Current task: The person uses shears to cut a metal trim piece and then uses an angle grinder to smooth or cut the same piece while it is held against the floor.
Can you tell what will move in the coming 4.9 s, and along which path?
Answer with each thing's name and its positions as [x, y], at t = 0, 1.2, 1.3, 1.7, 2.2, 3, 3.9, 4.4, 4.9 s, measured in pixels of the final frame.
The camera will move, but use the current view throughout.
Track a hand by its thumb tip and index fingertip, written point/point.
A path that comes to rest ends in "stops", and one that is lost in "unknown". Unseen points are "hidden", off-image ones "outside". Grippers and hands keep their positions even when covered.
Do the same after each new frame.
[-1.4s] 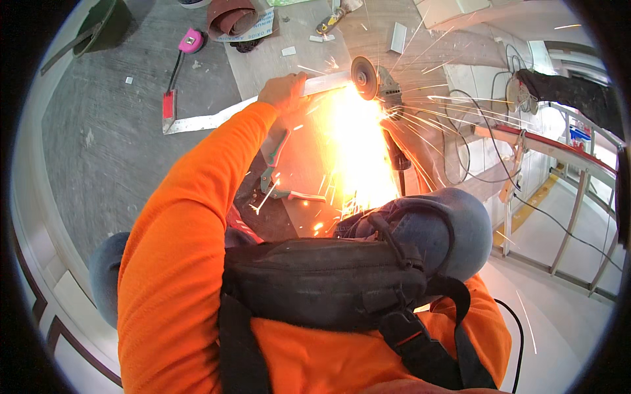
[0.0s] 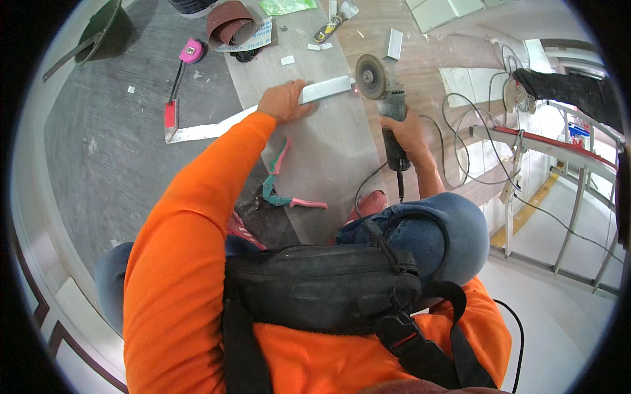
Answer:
silver metal trim channel: [288, 98] [282, 99] [281, 99] [281, 100] [282, 100] [283, 99] [285, 78] [291, 73] [285, 93]
corded angle grinder: [390, 108] [386, 123] [386, 123] [385, 121] [385, 117] [385, 115] [404, 117] [405, 126] [395, 123]
left hand: [309, 103]/[300, 86] [309, 106]/[302, 89] [309, 106]/[302, 89] [309, 106]/[301, 89] [308, 106]/[304, 87] [308, 106]/[303, 87] [275, 68]/[280, 96] [291, 85]/[292, 63] [296, 102]/[291, 82]
right hand: [379, 117]/[386, 110] [375, 135]/[389, 123] [374, 135]/[388, 123] [373, 133]/[385, 122] [375, 131]/[386, 121] [373, 127]/[385, 118] [393, 129]/[400, 121] [393, 137]/[402, 128] [386, 136]/[396, 126]

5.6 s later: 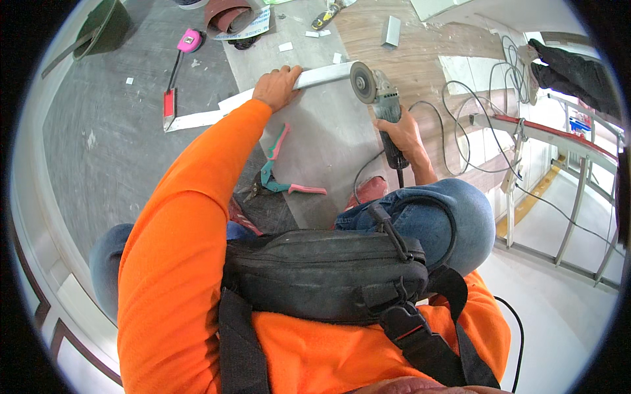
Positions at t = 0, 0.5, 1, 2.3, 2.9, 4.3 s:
corded angle grinder: [386, 110] [386, 110] [388, 108] [384, 101] [382, 96] [399, 106]
left hand: [298, 90]/[298, 72] [298, 90]/[298, 72] [300, 90]/[298, 72] [298, 90]/[298, 72] [298, 91]/[297, 72] [303, 80]/[311, 63]
right hand: [377, 122]/[388, 112] [377, 122]/[386, 113] [378, 120]/[387, 110] [375, 112]/[385, 101] [372, 109]/[381, 99] [394, 118]/[402, 109]

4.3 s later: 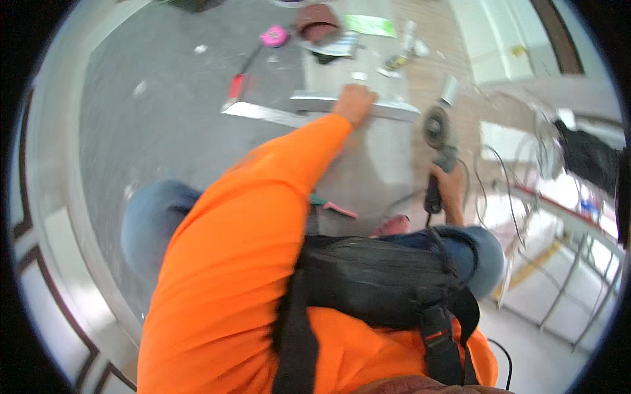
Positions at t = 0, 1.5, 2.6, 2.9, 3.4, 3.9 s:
left hand: [363, 108]/[375, 95] [357, 112]/[364, 96] [358, 114]/[363, 97] [361, 114]/[365, 97] [370, 121]/[363, 101] [372, 125]/[352, 118]
right hand: [434, 166]/[441, 161] [424, 154]/[430, 150] [421, 157]/[430, 151] [423, 159]/[431, 153] [432, 162]/[447, 155] [431, 168]/[446, 155]

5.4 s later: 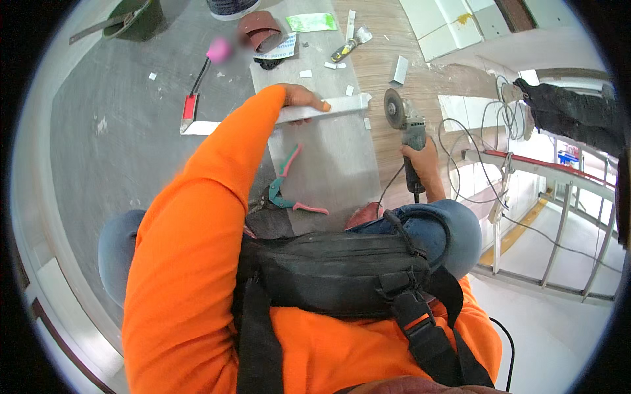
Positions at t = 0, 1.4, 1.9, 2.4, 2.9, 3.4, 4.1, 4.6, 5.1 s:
silver metal trim channel: [304, 110] [340, 45] [342, 44] [327, 72] [304, 116] [294, 119] [296, 111] [296, 104] [295, 104]
corded angle grinder: [412, 135] [413, 139] [413, 137] [424, 134] [411, 137] [404, 136] [401, 132] [406, 132] [399, 133]
left hand: [328, 109]/[314, 115] [345, 54]/[346, 36] [347, 57]/[344, 40] [334, 88]/[327, 68] [324, 102]/[308, 110] [320, 131]/[313, 117] [316, 125]/[315, 119] [318, 117]/[315, 105] [317, 116]/[311, 104]
right hand: [400, 147]/[410, 136] [403, 149]/[413, 138] [403, 147]/[413, 139] [411, 144]/[423, 135] [400, 148]/[416, 136] [399, 147]/[414, 131] [399, 143]/[413, 126] [402, 146]/[416, 128] [396, 149]/[411, 130]

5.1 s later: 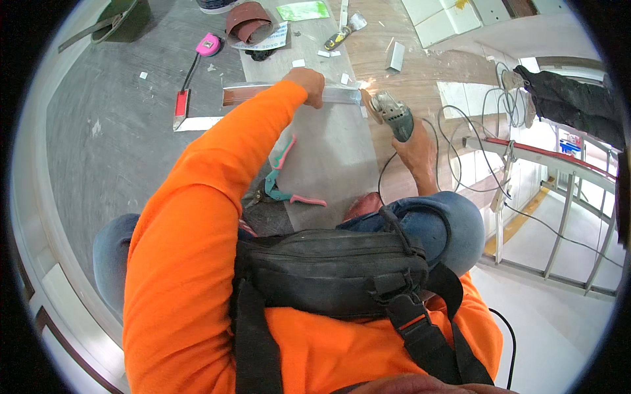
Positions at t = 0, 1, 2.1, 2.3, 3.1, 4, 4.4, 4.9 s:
silver metal trim channel: [292, 95] [294, 95] [302, 108] [297, 108] [307, 74] [295, 77] [296, 71] [297, 69]
corded angle grinder: [399, 122] [405, 122] [401, 117] [398, 114] [412, 130] [391, 126] [391, 120] [398, 123]
left hand: [314, 106]/[308, 94] [324, 108]/[313, 99] [337, 107]/[327, 102] [337, 106]/[325, 103] [296, 45]/[292, 52] [284, 57]/[271, 60] [287, 51]/[273, 56] [286, 46]/[274, 54]
right hand: [397, 138]/[411, 119] [399, 136]/[414, 119] [397, 130]/[413, 111] [395, 128]/[412, 109] [404, 141]/[423, 128] [385, 139]/[399, 122] [386, 135]/[400, 117] [392, 138]/[407, 122]

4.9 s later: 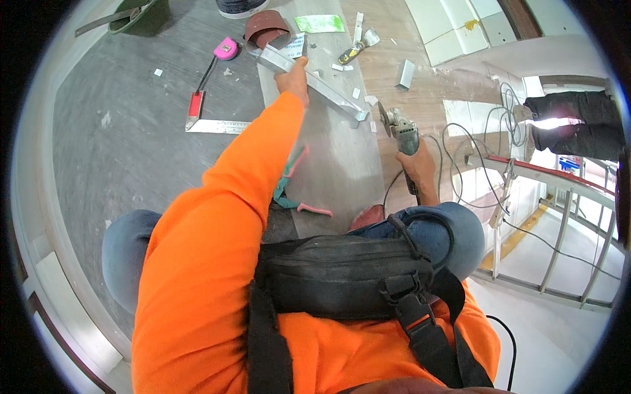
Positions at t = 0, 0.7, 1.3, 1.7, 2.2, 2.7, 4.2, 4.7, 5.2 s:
silver metal trim channel: [314, 82] [314, 84] [313, 85] [312, 85] [313, 84] [312, 85] [303, 91] [300, 91] [294, 93]
corded angle grinder: [406, 140] [402, 128] [402, 124] [403, 124] [400, 135] [398, 134] [394, 124] [392, 122] [412, 135]
left hand: [304, 58]/[292, 65] [308, 64]/[300, 69] [309, 66]/[302, 69] [308, 66]/[301, 71] [309, 66]/[301, 70] [306, 66]/[299, 72] [296, 75]/[291, 83] [294, 75]/[291, 82] [278, 71]/[279, 79]
right hand: [399, 154]/[414, 140] [403, 143]/[415, 127] [403, 139]/[416, 121] [406, 140]/[418, 123] [400, 149]/[414, 136] [399, 150]/[412, 133] [398, 141]/[411, 120] [396, 141]/[410, 119] [403, 142]/[417, 135]

